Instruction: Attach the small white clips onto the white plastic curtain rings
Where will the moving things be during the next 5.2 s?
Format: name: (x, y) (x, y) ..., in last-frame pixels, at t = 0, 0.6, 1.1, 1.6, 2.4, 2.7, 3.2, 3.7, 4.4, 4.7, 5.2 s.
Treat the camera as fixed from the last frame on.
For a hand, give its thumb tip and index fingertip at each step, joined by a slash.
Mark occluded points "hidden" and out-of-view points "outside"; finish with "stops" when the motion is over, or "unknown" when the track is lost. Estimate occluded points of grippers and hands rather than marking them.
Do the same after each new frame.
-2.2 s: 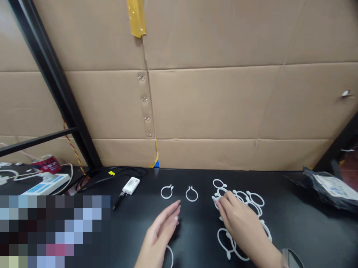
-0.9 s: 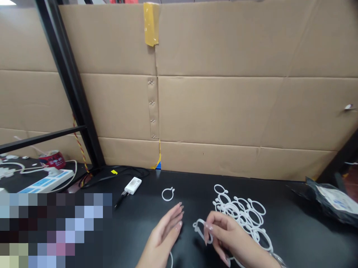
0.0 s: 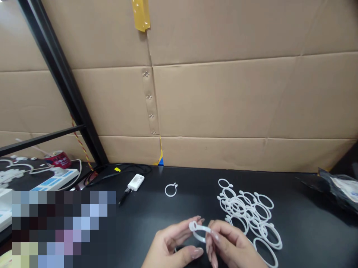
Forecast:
white plastic curtain ring: (201, 233) (203, 234) (200, 238) (199, 240) (201, 246) (202, 244) (215, 223) (226, 206) (193, 206) stops
white plastic curtain ring: (171, 190) (171, 190) (171, 190) (171, 190) (171, 190) (171, 190) (171, 190) (171, 190) (169, 190) (184, 197) (215, 201)
left hand: (199, 252)/(199, 220) (203, 261)/(201, 222) outside/(201, 225) outside/(203, 224) (197, 246)/(201, 227) (196, 244)/(201, 225) (189, 258)/(204, 222) (159, 199)/(165, 184) (156, 196)/(164, 185) (160, 201)/(168, 189) (175, 213)/(182, 201)
right hand: (212, 233)/(209, 249) (212, 232)/(214, 254) (205, 235)/(213, 257) (204, 237)/(217, 258) unknown

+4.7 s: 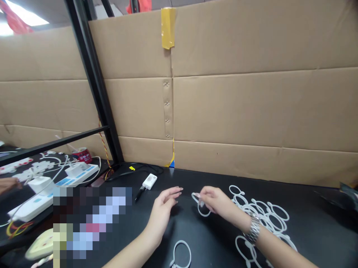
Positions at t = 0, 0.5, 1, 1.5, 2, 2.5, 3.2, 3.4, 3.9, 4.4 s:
white plastic curtain ring: (198, 199) (228, 205) (216, 229) (220, 222) (224, 235) (223, 235) (226, 251) (223, 239) (215, 231) (214, 235)
left hand: (176, 200)/(183, 190) (189, 213)/(196, 202) (198, 220)/(203, 207) (197, 220)/(203, 209) (198, 222)/(205, 211) (199, 226)/(206, 213) (200, 226)/(206, 213) (199, 223)/(204, 212) (215, 251)/(216, 218) outside/(213, 221)
right hand: (196, 195)/(201, 204) (227, 208)/(226, 215) (216, 230)/(211, 233) (217, 228)/(214, 216) (216, 231)/(218, 220) (219, 231)/(219, 223) (223, 240)/(222, 246) (222, 229)/(224, 241) (219, 230)/(221, 249) (217, 230)/(221, 251)

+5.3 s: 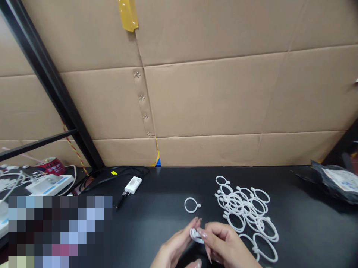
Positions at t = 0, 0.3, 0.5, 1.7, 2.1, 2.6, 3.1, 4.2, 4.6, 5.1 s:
white plastic curtain ring: (197, 236) (196, 237) (197, 241) (198, 236) (200, 239) (204, 227) (196, 227) (196, 229) (197, 231) (197, 236)
left hand: (199, 262)/(199, 221) outside/(200, 223) (201, 262)/(202, 227) (192, 230)/(205, 243) (191, 230)/(202, 241) (191, 228)/(201, 237) (189, 231)/(198, 223) (197, 249)/(198, 216) (198, 256)/(199, 219) (195, 261)/(196, 222)
right hand: (199, 229)/(211, 252) (197, 233)/(208, 255) (200, 232)/(212, 256) (212, 255)/(199, 248) (203, 222)/(202, 226) (205, 221)/(211, 230) (200, 237)/(204, 253) (201, 228)/(210, 253) (202, 229)/(212, 252) (202, 234)/(214, 257)

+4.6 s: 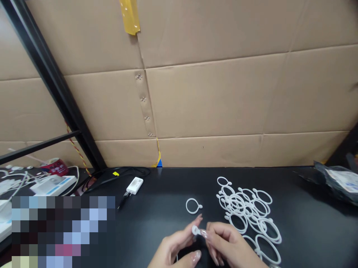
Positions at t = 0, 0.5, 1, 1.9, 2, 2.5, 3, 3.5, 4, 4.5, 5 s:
white plastic curtain ring: (176, 265) (176, 265) (176, 265) (176, 265) (163, 264) (179, 261) (200, 219) (194, 236) (195, 239) (188, 237) (194, 245)
left hand: (200, 257)/(201, 220) (197, 262)/(198, 222) (195, 267)/(198, 221) (161, 199)/(167, 191) (160, 199)/(167, 191) (165, 203)/(173, 198) (182, 223)/(194, 211) (195, 239)/(198, 217) (197, 242)/(199, 219) (190, 224)/(197, 221) (192, 229)/(200, 229)
right hand: (203, 229)/(214, 253) (203, 234)/(216, 258) (201, 233)/(215, 260) outside/(180, 259) outside (185, 261)/(191, 261) (205, 218)/(207, 232) (197, 240)/(201, 249) (195, 251)/(195, 246) (201, 259)/(191, 243) unknown

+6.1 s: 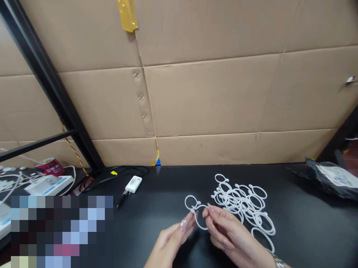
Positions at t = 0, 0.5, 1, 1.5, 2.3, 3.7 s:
white plastic curtain ring: (201, 217) (198, 223) (196, 229) (195, 233) (198, 235) (212, 199)
left hand: (186, 225)/(196, 214) (196, 241)/(197, 214) (198, 251)/(198, 216) (194, 251)/(198, 223) (192, 249)/(198, 220) (191, 205)/(197, 192)
right hand: (208, 205)/(204, 217) (205, 218)/(206, 242) (202, 221)/(208, 248) (198, 231)/(213, 259) (199, 232)/(213, 261) (212, 209)/(209, 200)

